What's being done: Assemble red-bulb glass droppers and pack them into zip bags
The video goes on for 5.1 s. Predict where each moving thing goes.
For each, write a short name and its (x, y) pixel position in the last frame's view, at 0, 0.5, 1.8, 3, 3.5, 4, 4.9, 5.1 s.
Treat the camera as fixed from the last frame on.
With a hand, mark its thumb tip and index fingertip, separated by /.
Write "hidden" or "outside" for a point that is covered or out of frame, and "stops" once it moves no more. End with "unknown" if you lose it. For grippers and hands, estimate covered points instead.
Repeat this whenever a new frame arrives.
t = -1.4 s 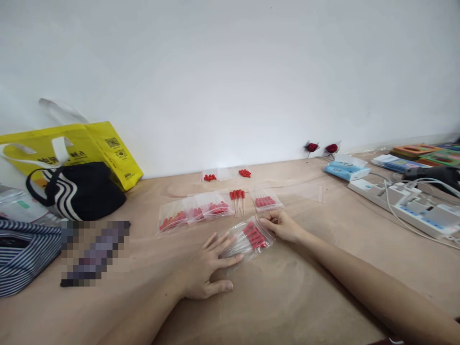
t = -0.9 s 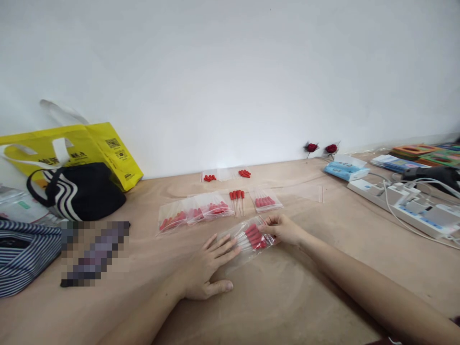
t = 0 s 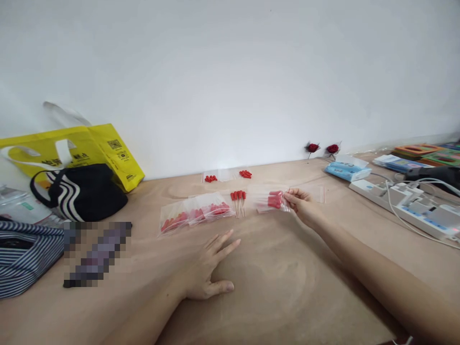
zip bag of red-bulb droppers: (272, 201) hidden (281, 201) (281, 199) stops
clear zip bag with red seal: (310, 194) (310, 194) (257, 240) (241, 245) (242, 248) (246, 252) (249, 248) (249, 248)
red-bulb glass dropper: (244, 201) (244, 201) (244, 201) (244, 201) (243, 201) (260, 199) (262, 228) (259, 235)
left hand: (232, 288)/(240, 242) (231, 290)/(240, 245) (232, 268)/(226, 228) (237, 286)/(247, 260) (235, 280)/(242, 257) (236, 284)/(246, 263) (237, 279)/(249, 261) (239, 278)/(250, 259)

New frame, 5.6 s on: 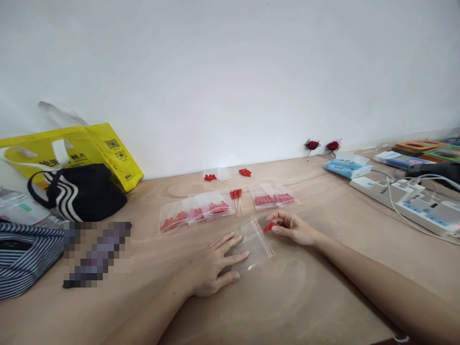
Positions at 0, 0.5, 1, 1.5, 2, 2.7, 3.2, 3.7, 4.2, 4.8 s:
red-bulb glass dropper: (262, 232) (252, 243) (252, 238) (246, 242) stops
red-bulb glass dropper: (239, 199) (239, 199) (239, 199) (239, 199) (238, 200) (273, 210) (247, 235) (246, 240) stops
red-bulb glass dropper: (236, 199) (236, 199) (236, 199) (236, 199) (236, 199) (236, 199) (236, 199) (236, 199) (241, 193) (278, 207)
left hand: (238, 278)/(249, 256) (238, 276)/(250, 252) (229, 272)/(241, 259) (228, 274)/(241, 259) (228, 273)/(242, 260) (227, 272)/(242, 261) (228, 272)/(242, 260) (228, 272)/(242, 254) (228, 274)/(241, 249) (227, 272)/(241, 257)
right hand: (272, 229)/(269, 225) (260, 245)/(258, 242) (261, 235)/(257, 237) (258, 218)/(257, 221) (237, 193)/(239, 194) (277, 201)/(279, 199) (256, 230)/(260, 230) (252, 201)/(251, 201) (238, 193)/(239, 183) (279, 207)/(282, 196)

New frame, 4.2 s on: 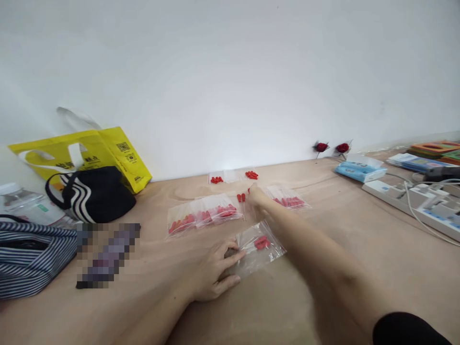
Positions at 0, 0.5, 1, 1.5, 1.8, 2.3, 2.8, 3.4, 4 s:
red-bulb glass dropper: (249, 196) (291, 211) (265, 229) (256, 241) (255, 237) (256, 242) stops
red-bulb glass dropper: (244, 204) (244, 204) (244, 204) (244, 204) (244, 204) (244, 204) (262, 206) (290, 209) (273, 227)
left hand: (238, 279)/(251, 254) (237, 277)/(252, 262) (237, 277)/(240, 236) (237, 277)/(239, 236) (238, 276)/(241, 237) (237, 278)/(244, 248) (239, 280)/(251, 267) stops
right hand: (246, 195)/(247, 185) (289, 210)/(292, 200) (272, 218)/(272, 219) (268, 237)/(265, 234) (266, 232)/(266, 234) (250, 201)/(250, 198) unknown

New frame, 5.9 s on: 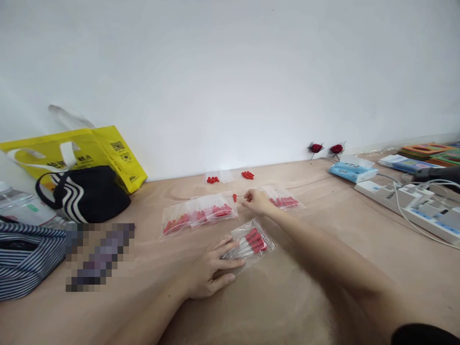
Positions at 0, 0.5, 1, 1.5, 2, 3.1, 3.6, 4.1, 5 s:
clear zip bag with red seal: (247, 243) (248, 245) (249, 243) (248, 243) (247, 245) (258, 241) (258, 225) (254, 218) (253, 212)
red-bulb glass dropper: (236, 204) (242, 195) (282, 207) (259, 223) (249, 233) hidden hidden hidden hidden
left hand: (232, 278)/(246, 264) (232, 279)/(246, 265) (232, 277)/(247, 265) (233, 277)/(246, 266) (232, 277)/(245, 265) (238, 262)/(249, 252) (250, 245)/(251, 229) (250, 242)/(256, 228) (243, 227)/(247, 225)
right hand: (245, 203)/(245, 200) (243, 193)/(241, 190) (281, 205)/(285, 201) (268, 215)/(267, 215) (255, 226)/(258, 227) (271, 231)/(274, 231) (267, 226)/(272, 223) (271, 212)/(262, 209) (272, 223)/(269, 226)

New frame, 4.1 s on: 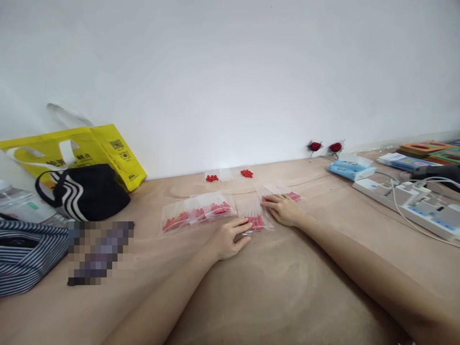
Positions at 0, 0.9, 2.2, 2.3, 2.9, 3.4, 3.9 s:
left hand: (248, 239)/(254, 226) (241, 224)/(245, 222) (240, 227)/(244, 229) (240, 226)/(244, 228) (243, 226)/(245, 228) (242, 227)/(246, 229) (242, 228)/(245, 231)
right hand: (269, 210)/(260, 206) (269, 221)/(267, 224) (255, 228)/(255, 224) (252, 226)/(253, 226) (250, 226)/(251, 228) (247, 226)/(251, 229) (266, 222)/(266, 224)

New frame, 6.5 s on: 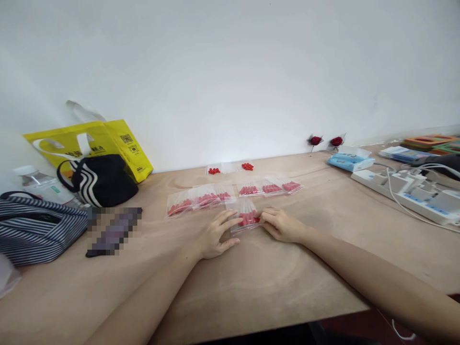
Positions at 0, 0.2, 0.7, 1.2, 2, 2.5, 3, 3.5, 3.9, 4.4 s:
left hand: (238, 241)/(243, 222) (239, 243)/(241, 221) (233, 232)/(236, 232) (231, 231)/(233, 232) (235, 228)/(238, 229) (236, 228)/(240, 228) (234, 226)/(240, 224) (236, 225)/(241, 226) stops
right hand: (262, 225)/(263, 229) (260, 227)/(263, 233) (262, 224)/(256, 225) (262, 222)/(262, 226) (249, 226)/(249, 225) (240, 227)/(245, 230) (247, 223)/(246, 224) (243, 226)/(244, 226) (244, 224)/(243, 223) (254, 223)/(254, 225)

